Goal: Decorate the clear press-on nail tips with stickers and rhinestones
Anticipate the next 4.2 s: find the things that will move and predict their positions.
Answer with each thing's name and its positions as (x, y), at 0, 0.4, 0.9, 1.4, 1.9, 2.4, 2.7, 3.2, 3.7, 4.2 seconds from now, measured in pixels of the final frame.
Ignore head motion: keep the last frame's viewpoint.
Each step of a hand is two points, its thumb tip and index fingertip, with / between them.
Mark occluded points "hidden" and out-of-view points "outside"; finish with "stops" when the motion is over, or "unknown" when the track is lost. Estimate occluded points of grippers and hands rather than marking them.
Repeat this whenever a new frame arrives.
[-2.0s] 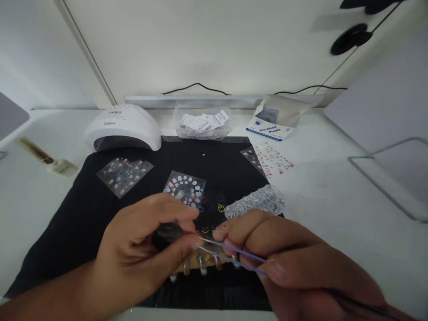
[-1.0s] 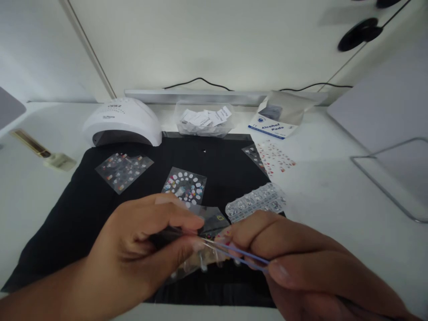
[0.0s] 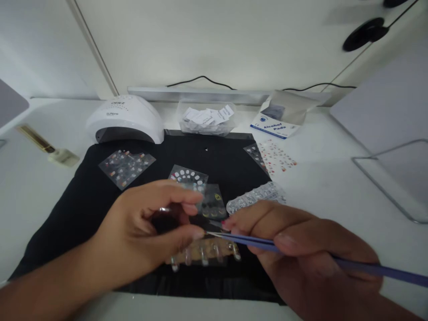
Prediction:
purple tweezers: (314, 257) (298, 253) (266, 260) (239, 234) (234, 225) (232, 223) (231, 223) (235, 220) (256, 203) (267, 196)
clear sheet of smiley stickers: (193, 210) (170, 196) (162, 192) stops
tiny yellow nail sticker: (205, 233) (185, 246) (172, 264) (164, 249) (163, 248) (163, 248) (164, 248) hidden hidden hidden
left hand: (195, 222)/(202, 202) (166, 174)/(161, 146) (160, 256)/(158, 240) (172, 257)/(162, 254) (169, 257)/(162, 254) (169, 263)/(162, 252) (168, 266)/(163, 260) (159, 259)/(161, 268) (161, 239)/(180, 257) (161, 239)/(177, 256)
right hand: (309, 256)/(280, 246) (255, 240)/(232, 241) (218, 252)/(199, 263) (203, 237)/(192, 247) (201, 227)/(197, 242) (199, 225)/(193, 239) (199, 226)/(193, 240) (203, 221)/(196, 232) (226, 199)/(219, 204) (236, 188)/(230, 195)

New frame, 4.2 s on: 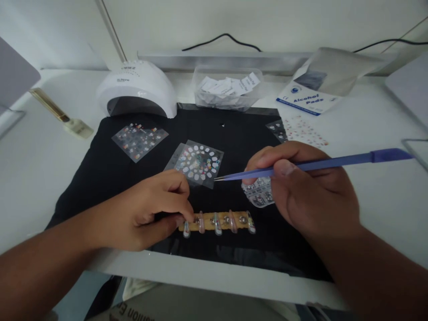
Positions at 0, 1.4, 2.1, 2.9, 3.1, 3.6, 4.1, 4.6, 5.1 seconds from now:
purple tweezers: (313, 166) (327, 151) hidden hidden hidden hidden hidden hidden hidden
clear sheet of smiley stickers: (187, 166) (190, 170) (208, 166) (220, 178) (219, 180) (218, 188) (220, 190) (220, 191) (217, 185)
tiny yellow nail sticker: hidden hidden hidden hidden hidden hidden (225, 204) (225, 206) (234, 202)
left hand: (178, 209)/(195, 225) (197, 175)/(192, 132) (209, 177)/(216, 151) (214, 186)/(234, 177) (212, 188)/(230, 183) (215, 195)/(230, 195) (214, 201)/(241, 200) (213, 202)/(240, 202) (212, 198)/(235, 194)
right hand: (270, 158)/(260, 166) (300, 137)/(288, 152) unknown

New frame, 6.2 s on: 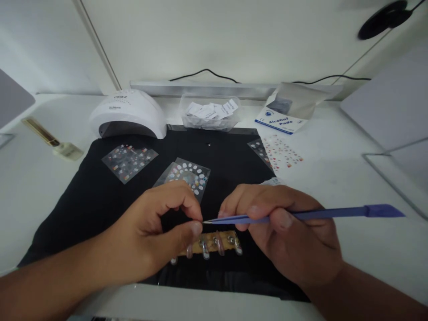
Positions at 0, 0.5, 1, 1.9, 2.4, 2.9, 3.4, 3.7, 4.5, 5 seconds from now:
purple tweezers: (304, 215) (307, 213) (309, 212) (277, 210) (266, 203) (263, 200) (263, 199) (263, 199) (283, 188) (302, 177)
tiny yellow nail sticker: (202, 222) (204, 221) (207, 218) (205, 245) (204, 239) (203, 237) (203, 237) (204, 237) hidden hidden
left hand: (198, 218)/(197, 228) (199, 214)/(201, 224) (198, 217)/(204, 222) (188, 247)/(190, 237) (201, 251)/(193, 248) (202, 251)/(194, 245) (197, 255)/(196, 254) (198, 258)/(195, 255) (195, 242)/(200, 252) (195, 235)/(213, 249)
right hand: (276, 210)/(252, 216) (291, 207)/(263, 216) (294, 204)/(264, 213) (245, 213)/(232, 224) (233, 206)/(225, 218) (228, 205)/(225, 218) (228, 206)/(226, 218) (228, 206)/(225, 218) (246, 188)/(242, 201) (259, 171)/(258, 184)

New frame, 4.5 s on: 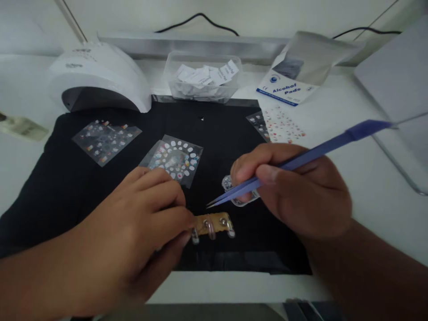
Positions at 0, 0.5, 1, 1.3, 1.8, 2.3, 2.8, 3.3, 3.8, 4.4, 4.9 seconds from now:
purple tweezers: (299, 161) (331, 145) (345, 136) (343, 138) (349, 141) (356, 153) hidden hidden hidden hidden hidden
clear sheet of smiley stickers: (156, 160) (156, 160) (156, 160) (156, 160) (164, 173) (154, 163) hidden hidden hidden hidden hidden
left hand: (185, 226)/(190, 237) (185, 218)/(205, 232) (169, 188)/(191, 194) (161, 157)/(155, 140) (174, 175)/(170, 136) (169, 162)/(164, 113) (172, 205)/(176, 203) (180, 215)/(183, 186) (179, 215)/(193, 185) (157, 206)/(153, 193) unknown
right hand: (247, 164)/(241, 180) (267, 140)/(264, 158) (286, 121)/(277, 146) (301, 117)/(284, 149) (304, 120)/(281, 149) (315, 136)/(289, 164) unknown

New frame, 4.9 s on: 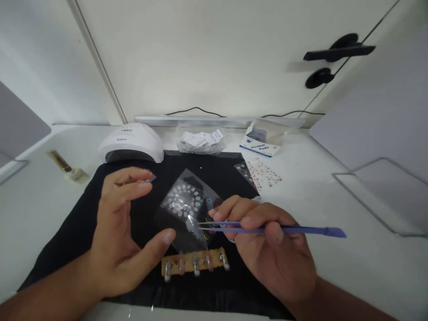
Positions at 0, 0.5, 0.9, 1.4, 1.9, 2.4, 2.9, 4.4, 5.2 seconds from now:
purple tweezers: (271, 229) (262, 238) (250, 236) (252, 240) (254, 248) (258, 250) (256, 256) (250, 252) (252, 248)
clear sheet of smiley stickers: (189, 210) (198, 244) (191, 245) (178, 238) (181, 241) (179, 241) (178, 246) (179, 251) (176, 254)
left hand: (164, 223)/(158, 192) (187, 249)/(195, 212) (189, 248)/(199, 225) (184, 230)/(192, 221) (192, 250)/(196, 221) (189, 241)/(199, 235) (186, 244)/(198, 239) (188, 251)/(194, 260) (189, 250)/(196, 255)
right hand: (273, 219)/(245, 226) (252, 239)/(224, 248) (249, 234)/(225, 246) (255, 241)/(227, 250) (247, 252)/(214, 255) (267, 263)/(224, 257) (266, 269)/(229, 256) (257, 258)/(224, 256) (258, 250)/(227, 248)

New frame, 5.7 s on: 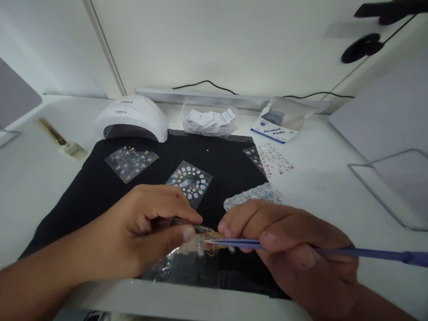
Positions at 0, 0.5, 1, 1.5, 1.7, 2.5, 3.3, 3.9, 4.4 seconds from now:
purple tweezers: (318, 251) (317, 241) (311, 233) (313, 235) (310, 230) (277, 221) (258, 246) (260, 241) (247, 186)
clear sheet of smiley stickers: (183, 252) (185, 256) (190, 256) (194, 257) (192, 255) (202, 226) (205, 221) (199, 218) (198, 209)
left hand: (193, 228)/(206, 233) (195, 227)/(203, 238) (196, 231)/(203, 247) (197, 232)/(202, 250) (198, 235)/(202, 250) (188, 208)/(210, 205) (195, 210)/(203, 214) (184, 206)/(191, 214) (175, 204)/(187, 205)
right hand: (297, 252)/(260, 245) (297, 241)/(261, 236) (285, 230)/(258, 223) (285, 228)/(258, 223) (287, 220)/(263, 220) (256, 205)/(245, 212) (217, 229)/(243, 263) (221, 223)/(247, 246) (232, 176)/(235, 185)

